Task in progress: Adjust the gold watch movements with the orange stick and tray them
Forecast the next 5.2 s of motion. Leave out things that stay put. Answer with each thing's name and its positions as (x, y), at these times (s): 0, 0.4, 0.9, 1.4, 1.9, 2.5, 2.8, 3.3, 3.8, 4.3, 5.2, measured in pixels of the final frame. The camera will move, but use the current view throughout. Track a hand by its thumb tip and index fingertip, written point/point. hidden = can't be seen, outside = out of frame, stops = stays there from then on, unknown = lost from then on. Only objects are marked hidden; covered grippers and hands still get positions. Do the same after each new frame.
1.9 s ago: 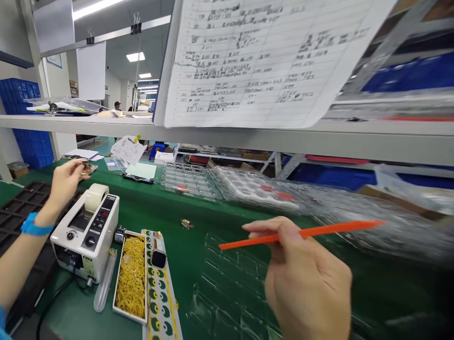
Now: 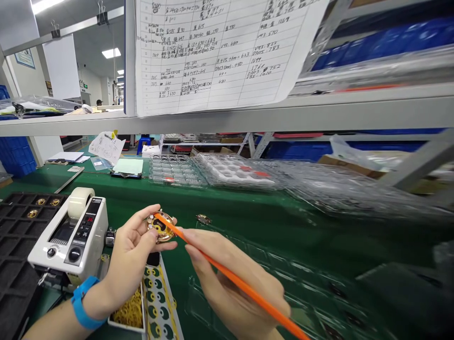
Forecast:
orange stick: (223, 271) (204, 276) (279, 270) (201, 269) (201, 264) (208, 263) (208, 262) (215, 264) (169, 241) (313, 329) hidden
gold watch case: (162, 226) (157, 224) (158, 239) (160, 238) (171, 246) (169, 237) (168, 242) (169, 236) (119, 214) (141, 220) (152, 235)
left hand: (163, 225)/(162, 206) (160, 220)/(161, 208) (175, 236)/(171, 226) (166, 238)/(175, 227) (166, 248)/(182, 227) (165, 245)/(175, 221) (168, 248)/(180, 224) (166, 244)/(179, 221) (133, 218)/(135, 197) (141, 218)/(143, 204) (168, 244)/(180, 229)
right hand: (188, 244)/(173, 236) (184, 252)/(162, 244) (238, 238)/(204, 232) (175, 241)/(171, 243) (180, 238)/(172, 240) (181, 236)/(178, 243) (179, 235)/(174, 239) (183, 246)/(186, 261) (151, 238)/(152, 244) (277, 314)/(288, 333) unknown

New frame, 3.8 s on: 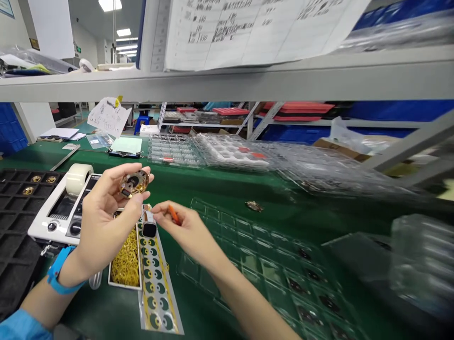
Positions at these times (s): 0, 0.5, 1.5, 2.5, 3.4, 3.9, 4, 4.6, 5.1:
orange stick: (173, 214) (292, 283) hidden (263, 214) (238, 215) (218, 220) (218, 217) (240, 260) (224, 246)
gold watch case: (134, 183) (144, 186) (167, 207) (172, 197) (179, 208) (175, 205) (176, 206) (165, 204) (175, 215)
small black disc part: hidden hidden hidden (208, 192) (182, 208) (174, 202) (173, 203) (166, 202) hidden
left hand: (142, 191)/(145, 168) (152, 191)/(157, 174) (174, 217)/(188, 202) (176, 202)/(184, 183) (178, 218)/(193, 194) (183, 202)/(182, 194) (185, 202)/(182, 194) (168, 204)/(169, 208) (186, 215)/(186, 202)
right hand: (154, 212)/(154, 217) (263, 272)/(268, 286) unknown

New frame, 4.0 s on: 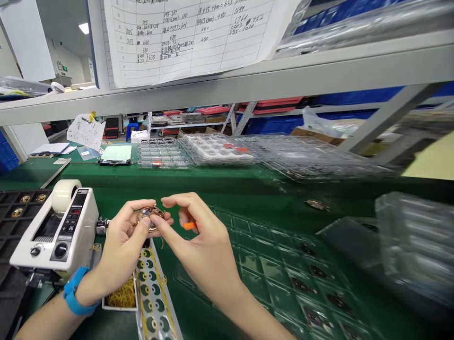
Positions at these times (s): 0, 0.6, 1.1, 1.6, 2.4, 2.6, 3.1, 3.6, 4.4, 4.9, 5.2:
orange stick: (191, 226) (208, 272) (194, 258) (196, 265) (211, 237) (199, 258) (193, 260) (190, 242) (224, 225) (198, 233) (198, 229)
gold watch case: (152, 218) (142, 216) (149, 229) (148, 232) (140, 224) (141, 230) (140, 233) (142, 223) (175, 194) (156, 203) (150, 214)
left hand: (157, 214)/(157, 205) (145, 216)/(146, 220) (159, 228)/(160, 213) (153, 231)/(163, 216) (150, 219)/(144, 219) (154, 231)/(145, 229) (153, 237)/(142, 236) (151, 221)/(151, 229) (86, 286)/(96, 289) (43, 290)/(43, 305) (63, 275)/(60, 300)
right hand: (159, 213)/(160, 214) (164, 226)/(157, 226) (162, 222)/(155, 225) (162, 227)/(155, 229) (173, 214)/(166, 215) (159, 225)/(153, 233) (153, 229)/(170, 254) (158, 215)/(176, 245) (172, 208)/(177, 211) (159, 218)/(162, 224) (158, 224)/(158, 233)

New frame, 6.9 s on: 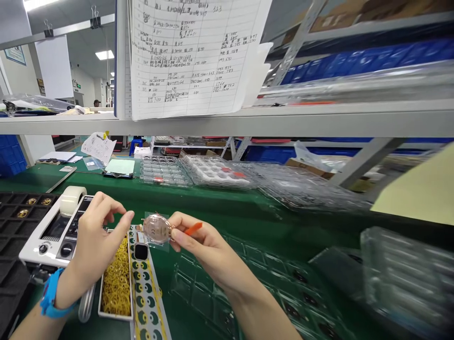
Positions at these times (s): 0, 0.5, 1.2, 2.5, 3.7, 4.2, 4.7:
orange stick: (190, 230) (179, 239) (156, 212) (301, 236) (238, 246) (213, 255) (200, 259)
gold watch case: (157, 228) (146, 247) (157, 220) (182, 210) stops
gold watch case: (23, 212) (23, 212) (14, 227) (148, 226) (146, 212) (151, 216) (146, 216)
clear tape piece: (157, 231) (146, 247) hidden hidden hidden hidden hidden
left hand: (129, 214)/(129, 223) (167, 264)/(171, 240) (25, 225)/(28, 220) (142, 228)/(154, 216) (143, 209)/(149, 194) (155, 214)/(152, 197) (152, 214)/(152, 203)
right hand: (169, 227)/(169, 243) (158, 239)/(152, 251) (143, 201)/(147, 207) (299, 220)/(236, 224) (187, 231)/(183, 225) (175, 229)/(166, 227) (174, 235)/(159, 231)

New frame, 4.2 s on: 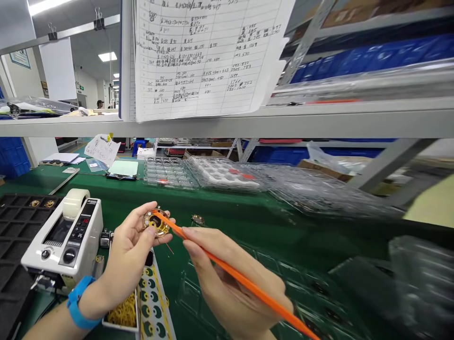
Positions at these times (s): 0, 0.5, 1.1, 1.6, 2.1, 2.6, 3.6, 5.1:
orange stick: (231, 272) (216, 276) (227, 270) (197, 257) (206, 253) (198, 253) (149, 243) (254, 307)
gold watch case: (158, 223) (152, 223) (149, 233) (161, 234) (161, 228) (167, 235) (122, 206) (166, 245)
left hand: (163, 223)/(159, 203) (159, 222)/(159, 209) (163, 228)/(160, 225) (162, 242)/(173, 217) (162, 237)/(171, 215) (165, 242)/(175, 218) (125, 211)/(134, 186) (190, 264)/(194, 252)
right hand: (186, 239)/(176, 238) (185, 246)/(168, 242) (195, 243)/(176, 243) (173, 230)/(167, 231) (173, 230)/(170, 240) (176, 228)/(172, 237) (137, 241)/(141, 248) (226, 285)/(214, 286)

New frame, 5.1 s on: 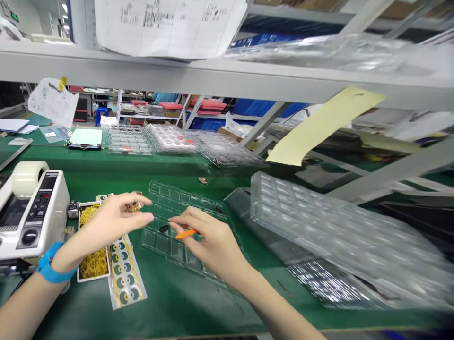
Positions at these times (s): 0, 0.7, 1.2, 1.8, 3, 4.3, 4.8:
orange stick: (192, 232) (160, 218) (203, 193) (186, 191) (168, 202) (169, 221) (169, 223)
gold watch case: (135, 205) (117, 189) (138, 192) (143, 191) (131, 190) (134, 201) (133, 201)
small black disc part: (165, 228) (121, 200) (151, 186) (142, 192) (131, 188) hidden hidden
left hand: (152, 216)/(154, 205) (127, 188)/(129, 203) (137, 196)/(143, 168) (140, 198)/(150, 172) (142, 190)/(134, 186) (140, 200)/(139, 189) (135, 202)/(141, 192)
right hand: (175, 223)/(167, 226) (139, 201)/(118, 205) (159, 181)/(156, 190) (149, 187)/(146, 196) (139, 189)/(142, 195) (143, 195)/(137, 196) (142, 198)/(135, 200)

